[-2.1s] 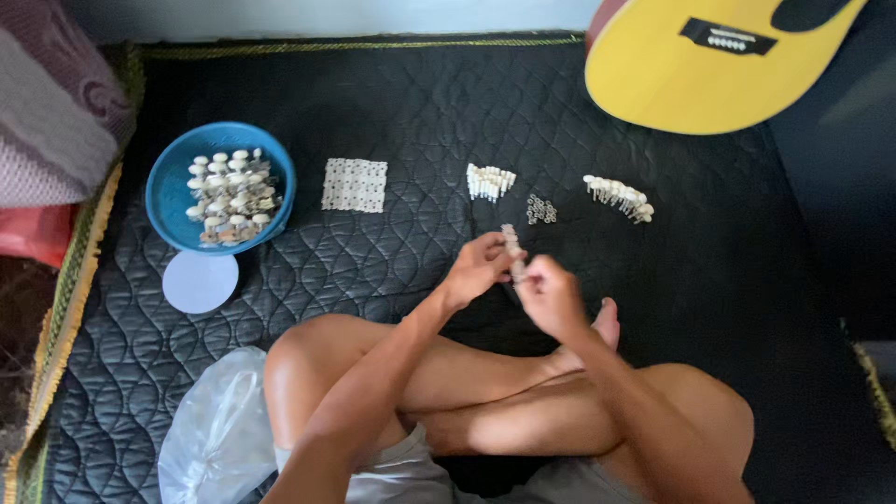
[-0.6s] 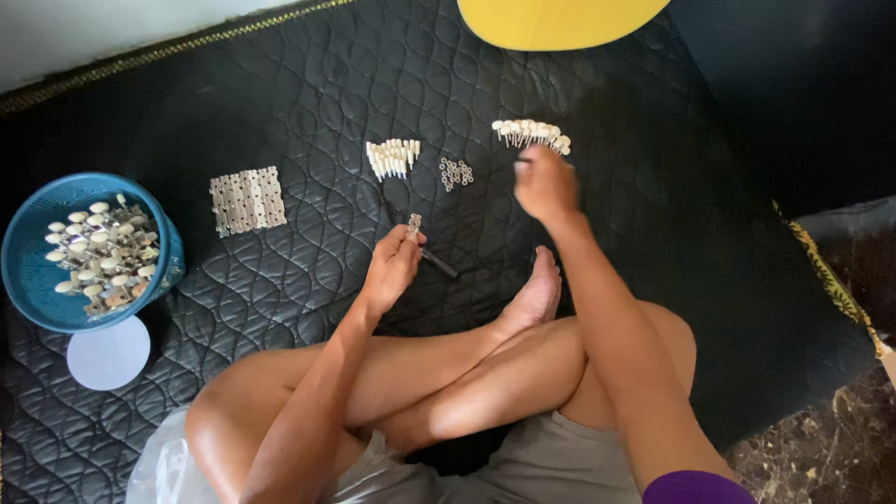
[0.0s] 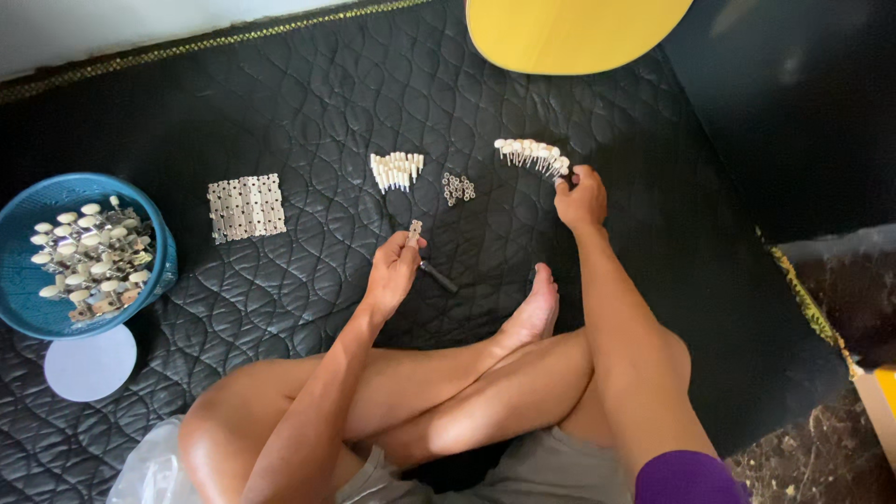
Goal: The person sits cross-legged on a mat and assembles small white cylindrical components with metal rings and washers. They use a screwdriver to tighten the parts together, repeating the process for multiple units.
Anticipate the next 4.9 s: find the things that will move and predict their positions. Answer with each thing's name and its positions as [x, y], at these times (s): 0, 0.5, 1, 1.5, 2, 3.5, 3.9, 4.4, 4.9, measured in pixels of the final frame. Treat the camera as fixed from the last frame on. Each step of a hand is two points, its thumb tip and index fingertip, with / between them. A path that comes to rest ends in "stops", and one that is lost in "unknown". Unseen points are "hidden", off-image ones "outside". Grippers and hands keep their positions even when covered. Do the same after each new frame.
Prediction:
metal tuner mounting plate: [413, 235] [413, 234] [409, 228] [424, 361] [476, 441] [452, 444] [446, 456] [449, 482] [432, 445]
tuning key with white oval knob: [560, 172] [564, 178] [554, 167] [478, 394] outside outside outside outside outside
left hand: [413, 242]/[426, 247] [412, 244]/[425, 247] [409, 237]/[421, 234] [423, 385]/[444, 374] [468, 458]/[502, 473] [429, 452]/[474, 491] [427, 459]/outside [422, 488]/outside [419, 440]/[450, 500]
right hand: [560, 183]/[574, 172] [552, 184]/[571, 181] [556, 172]/[554, 159] [472, 391]/[477, 371] [512, 472]/[504, 475] outside outside [472, 475]/[476, 479] [460, 485]/[447, 461]

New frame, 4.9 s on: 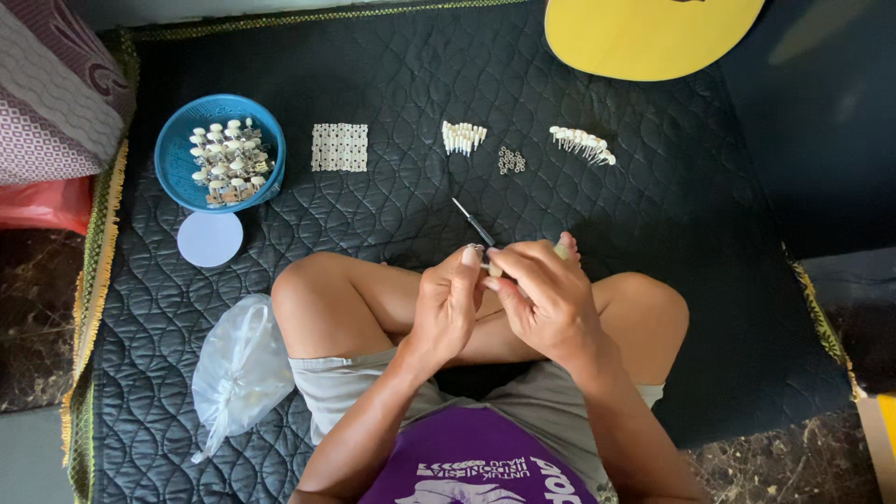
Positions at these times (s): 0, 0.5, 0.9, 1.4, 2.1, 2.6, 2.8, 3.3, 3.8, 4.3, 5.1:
metal tuner mounting plate: [477, 258] [487, 264] [476, 259] [468, 268] [465, 251] [430, 224] [424, 219] [426, 217] [449, 226] [490, 263] [489, 269]
tuning key with white oval knob: [491, 269] [496, 276] [488, 272] [480, 277] [475, 259] [441, 216] [434, 211] [436, 208] [461, 227] [505, 268] [504, 274]
white cylindrical tuner post: [482, 136] [482, 136] [482, 136] [482, 136] [482, 136] [482, 136] [482, 136] [477, 143] [477, 214] [491, 253] [493, 257]
left hand: [471, 249]/[482, 298] [479, 260]/[490, 302] [468, 256]/[480, 301] [460, 265]/[472, 303] [460, 249]/[473, 287] [432, 220]/[441, 221] [425, 217]/[434, 215] [426, 211]/[437, 207] [447, 230]/[456, 229] [489, 269]/[497, 272] [488, 276]/[490, 266]
right hand: [493, 272]/[488, 257] [507, 264]/[504, 292] [487, 275]/[493, 272] [482, 280]/[480, 267] [484, 251]/[486, 276] [486, 163]/[487, 152] [480, 152]/[481, 132] [478, 150]/[481, 143] [479, 220]/[479, 208] [490, 259]/[488, 252] [488, 263]/[486, 257]

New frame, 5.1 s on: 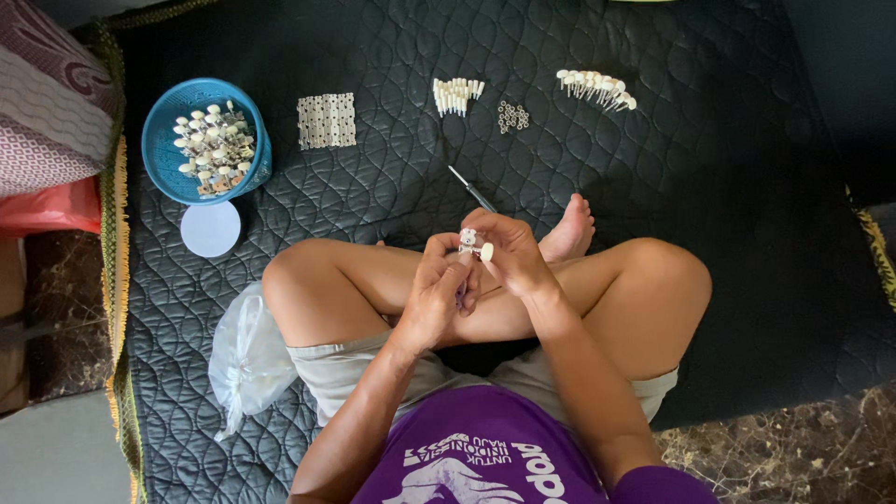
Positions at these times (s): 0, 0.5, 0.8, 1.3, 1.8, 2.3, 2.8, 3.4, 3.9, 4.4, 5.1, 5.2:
metal tuner mounting plate: [466, 248] [466, 251] [462, 250] [451, 241] [436, 221] [438, 216] [436, 217] [440, 219] [438, 221] [443, 224] stops
tuning key with white oval knob: [483, 252] [483, 254] [480, 254] [467, 244] [449, 220] [449, 217] [447, 217] [453, 220] [449, 221] [455, 227] stops
white cylindrical tuner post: [468, 235] [465, 237] [462, 236] [450, 230] [435, 212] [436, 207] [434, 208] [439, 210] [436, 213] [442, 216] stops
small metal gear ring: hidden hidden hidden hidden hidden [506, 127] [511, 136] [475, 181] [467, 194] [464, 216] [449, 222] [448, 222]
left hand: [465, 256]/[468, 244] [471, 260]/[480, 241] [460, 259]/[477, 241] [451, 250]/[465, 237] [436, 226]/[447, 213] [438, 221]/[449, 209] [436, 222]/[447, 209] [440, 224]/[451, 212] [438, 227]/[448, 213] [441, 230]/[451, 217] [448, 238]/[448, 218] [451, 238]/[447, 216]
right hand: [466, 240]/[463, 234] [460, 251]/[461, 237] [458, 252]/[458, 238] [449, 243]/[446, 230] [519, 146]/[516, 135] [513, 133]/[505, 123] [516, 134]/[517, 134] [477, 182]/[474, 171] [466, 195]/[464, 182] [467, 217]/[464, 210] [452, 225]/[449, 220] [451, 225]/[449, 220]

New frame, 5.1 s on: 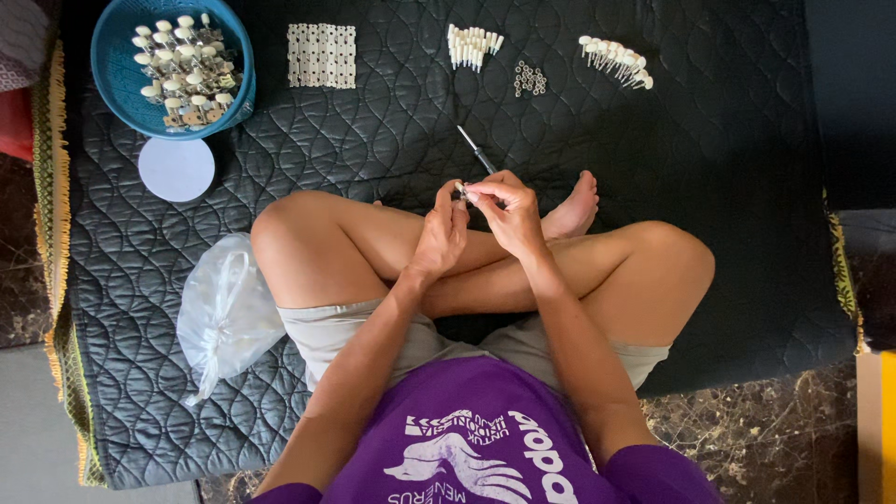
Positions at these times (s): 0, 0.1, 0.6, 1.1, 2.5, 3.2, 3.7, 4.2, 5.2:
left hand: [459, 206]/[460, 185] [463, 207]/[459, 182] [463, 211]/[453, 182] [464, 214]/[448, 180] [464, 216]/[448, 184] [461, 212]/[451, 185] [462, 208]/[460, 186] [462, 209]/[467, 195] [462, 202]/[476, 212]

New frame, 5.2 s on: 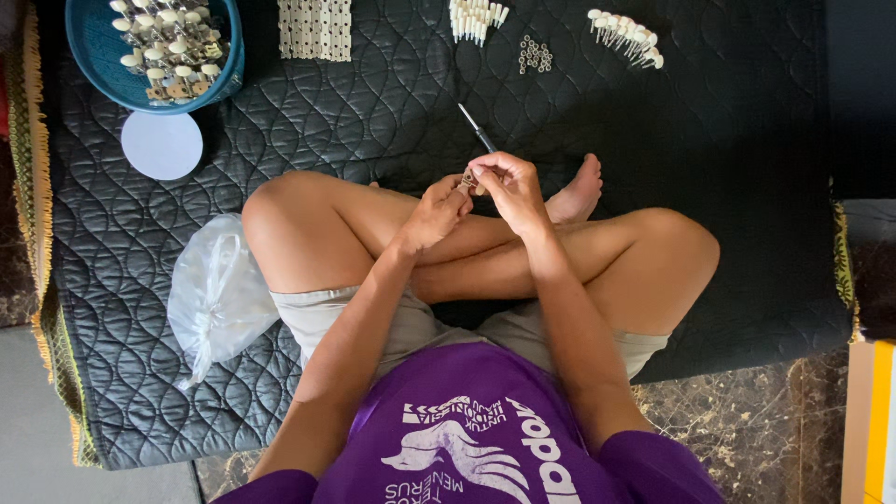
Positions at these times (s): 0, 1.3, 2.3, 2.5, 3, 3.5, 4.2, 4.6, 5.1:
black-handled screwdriver: [479, 130] [507, 108] [501, 195] [501, 196] [506, 197] [509, 209] stops
left hand: [465, 185]/[479, 195] [465, 188]/[478, 183] [462, 191]/[474, 183] [462, 189]/[473, 183] [468, 195]/[461, 165] [466, 199]/[449, 165] stops
right hand: [473, 168]/[470, 161] [516, 129]/[513, 113] [506, 204]/[505, 183] [503, 205]/[505, 183] [513, 203]/[513, 188] [503, 218]/[509, 200] [510, 215]/[517, 205] stops

